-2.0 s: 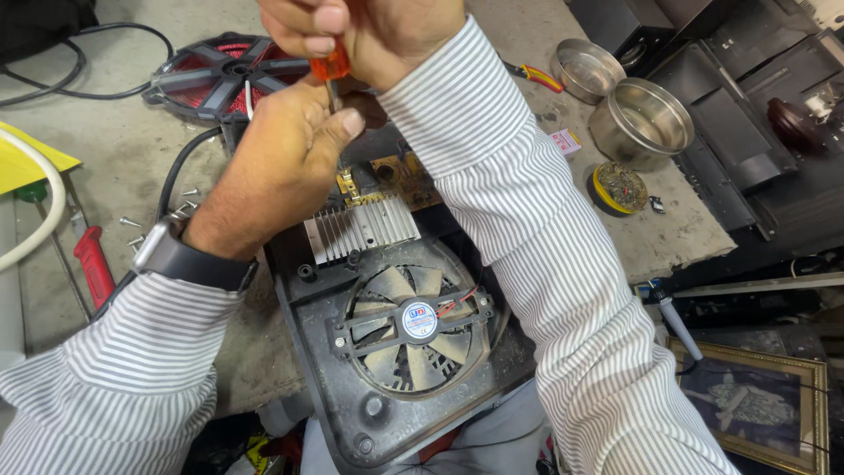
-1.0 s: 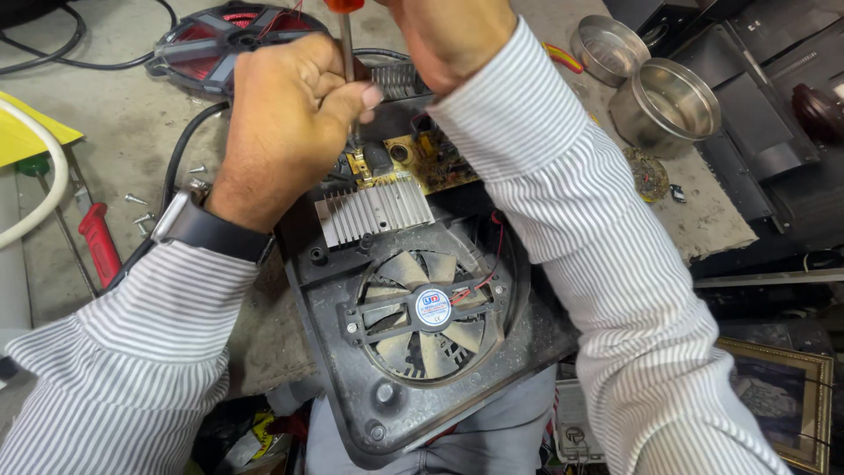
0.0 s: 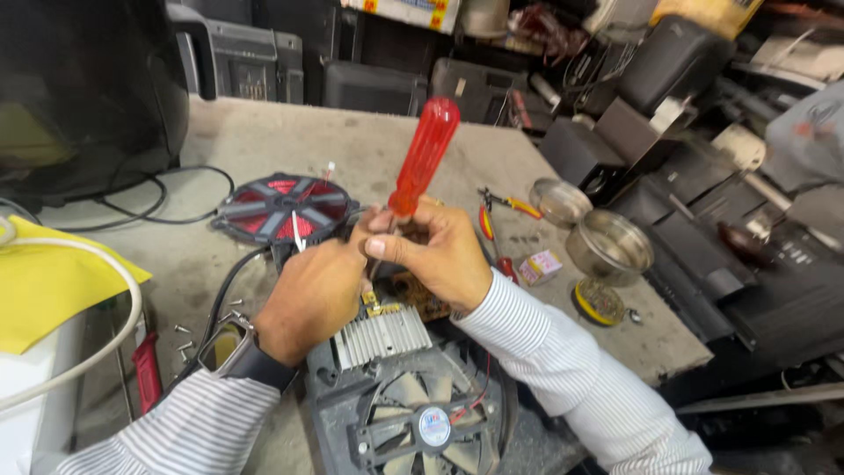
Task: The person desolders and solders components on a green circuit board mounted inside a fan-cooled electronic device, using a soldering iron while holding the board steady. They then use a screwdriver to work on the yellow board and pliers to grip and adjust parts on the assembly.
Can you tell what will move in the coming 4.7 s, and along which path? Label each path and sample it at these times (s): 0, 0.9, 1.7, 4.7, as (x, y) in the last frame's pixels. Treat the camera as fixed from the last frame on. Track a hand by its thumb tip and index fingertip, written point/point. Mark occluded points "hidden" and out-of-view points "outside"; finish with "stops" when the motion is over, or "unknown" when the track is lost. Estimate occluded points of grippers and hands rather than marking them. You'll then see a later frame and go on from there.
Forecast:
large red-handled screwdriver: (402, 208) (430, 192) (521, 212) (405, 235)
left hand: (366, 282)/(368, 235) (361, 268)/(366, 214) (184, 266)/(178, 252) (421, 273)/(384, 264)
right hand: (377, 245)/(377, 216) (405, 229)/(404, 200) (485, 243)/(503, 211) (442, 192)/(425, 196)

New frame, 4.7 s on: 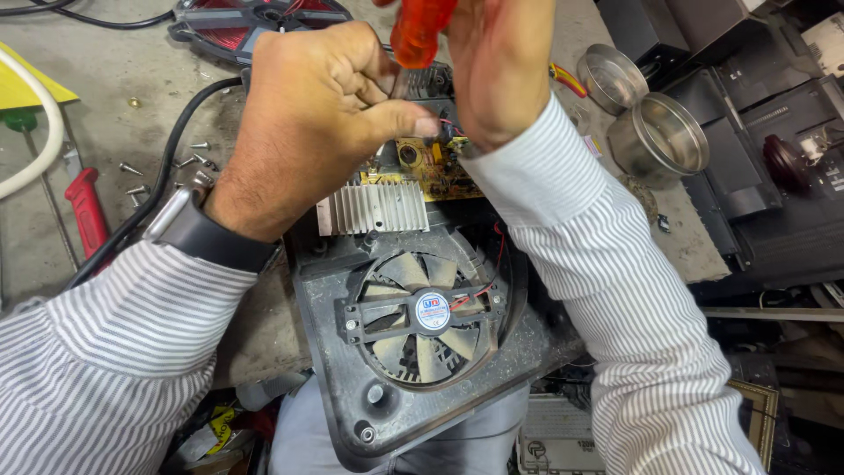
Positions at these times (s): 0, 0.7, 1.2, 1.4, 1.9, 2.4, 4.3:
large red-handled screwdriver: (413, 55) (443, 59) (430, 50) (430, 39) (595, 96) (640, 247) (615, 234)
left hand: (428, 119)/(381, 100) (402, 158)/(374, 27) (400, 168)/(376, 35) (372, 157)/(385, 63) (367, 159)/(369, 98) (363, 125)/(353, 75) (389, 194)/(372, 161)
right hand: outside (396, 111)/(400, 66) (391, 107)/(399, 69) (396, 111)/(406, 69) (666, 65)/(652, 72) (633, 278)/(636, 264) (626, 250)/(634, 231)

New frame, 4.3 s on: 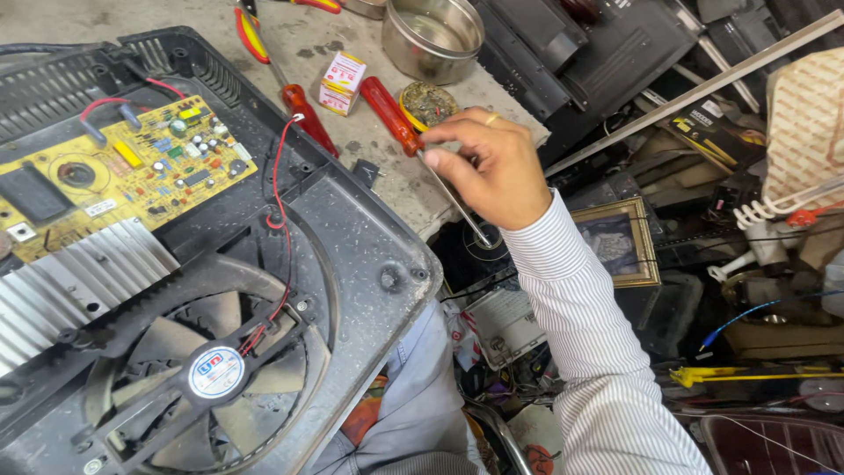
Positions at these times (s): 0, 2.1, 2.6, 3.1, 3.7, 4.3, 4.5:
large red-handled screwdriver: (415, 149) (398, 149) stops
yellow and green circuit board with heatsink: (99, 205) (99, 205) (99, 205) (129, 191) (116, 184) (109, 196) (100, 198)
black box capacitor: (365, 172) (424, 173) (466, 105) (425, 92) (422, 46) (29, 139) (53, 148)
right hand: (434, 159)/(432, 137) (408, 193)/(407, 161) (461, 121)/(474, 90) (432, 99)/(432, 71) (430, 49)/(425, 14) (122, 164)/(32, 67) (144, 169)/(91, 95)

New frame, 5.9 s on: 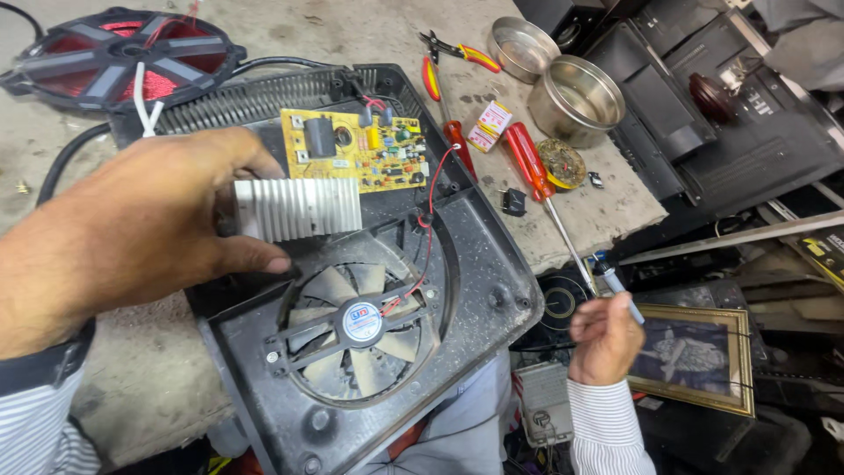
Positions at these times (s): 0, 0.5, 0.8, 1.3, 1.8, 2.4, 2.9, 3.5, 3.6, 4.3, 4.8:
yellow and green circuit board with heatsink: (336, 169) (335, 160) (336, 164) (320, 110) (320, 106) (320, 104) (322, 108) (318, 108) (319, 110) (320, 111) (329, 109)
gray-handled soldering iron: (608, 273) (608, 273) (600, 262) (618, 266) (755, 270) (414, 149) (407, 154) (415, 146) (416, 147) (410, 163) (408, 173)
left hand: (288, 261)/(269, 185) (276, 237)/(274, 173) (281, 240)/(274, 177) (208, 71)/(221, 149) (189, 56)/(227, 131) (182, 57)/(209, 127) (186, 60)/(215, 118) (190, 62)/(190, 126) (192, 64)/(190, 129) (192, 57)/(194, 134) (211, 68)/(201, 122)
right hand: (641, 297)/(597, 311) (624, 289)/(604, 286) (612, 271)/(608, 266) (644, 262)/(615, 264) (772, 294)/(750, 278) (448, 151)/(448, 137) (437, 163)/(437, 139) (449, 146)/(446, 138) (450, 147)/(447, 139) (440, 169)/(443, 156) (437, 178)/(444, 159)

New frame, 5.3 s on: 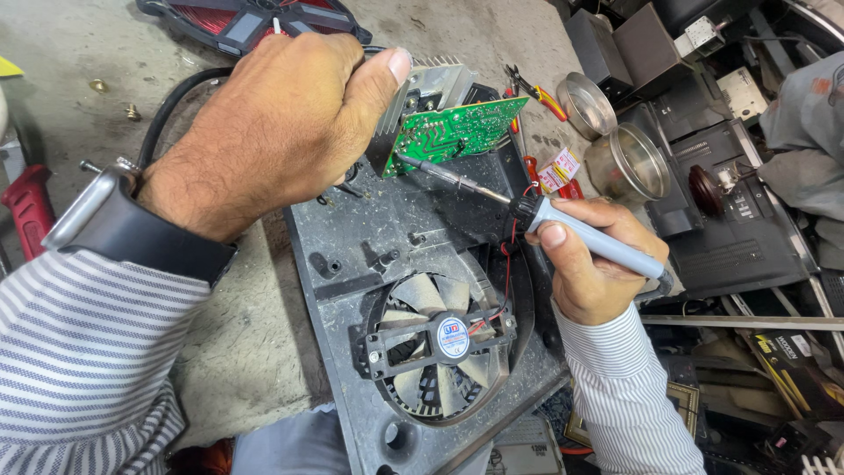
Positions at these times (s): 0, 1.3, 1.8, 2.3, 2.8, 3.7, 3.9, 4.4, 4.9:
yellow and green circuit board with heatsink: (443, 125) (505, 137) (527, 144) (467, 185) (477, 149) (431, 116) stops
gray-handled soldering iron: (530, 211) (524, 272) (531, 281) (614, 379) (651, 355) (557, 269) (538, 257) (512, 243) (499, 250)
left hand: (400, 68)/(341, 110) (464, 90)/(418, 125) (468, 110)/(434, 119) (423, 205)/(405, 147) (423, 83)/(392, 116) (342, 2)/(335, 94) (346, 5)/(333, 91) (359, 22)/(339, 83) (352, 20)/(337, 84)
right hand: (554, 225)/(554, 213) (516, 292)/(554, 277) (523, 299)/(563, 288) (596, 401)/(647, 394) (640, 381)/(695, 369) (559, 290)/(595, 269) (538, 281)/(575, 256) (506, 272)/(543, 237) (497, 281)/(529, 243)

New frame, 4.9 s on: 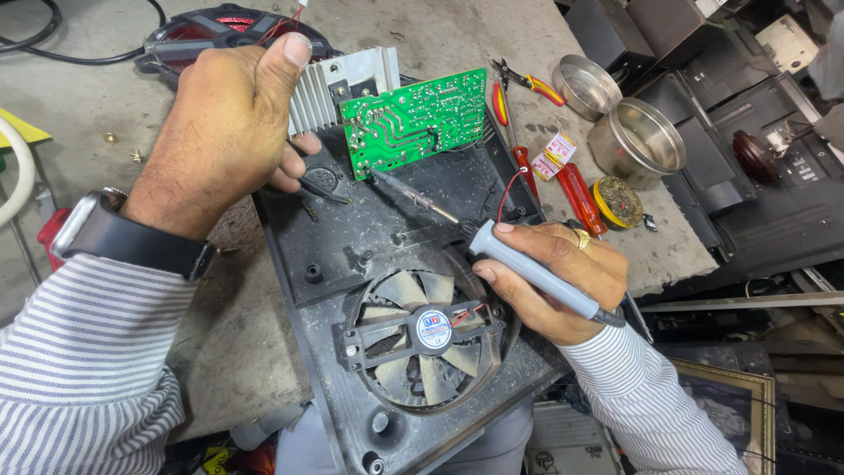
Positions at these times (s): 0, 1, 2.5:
gray-handled soldering iron: (477, 235) (486, 215) (489, 197)
left hand: (301, 38)/(308, 99) (306, 44)/(307, 100) (316, 51)/(301, 120)
right hand: (481, 266)/(505, 224) (497, 240)/(508, 204) (507, 216)/(507, 188)

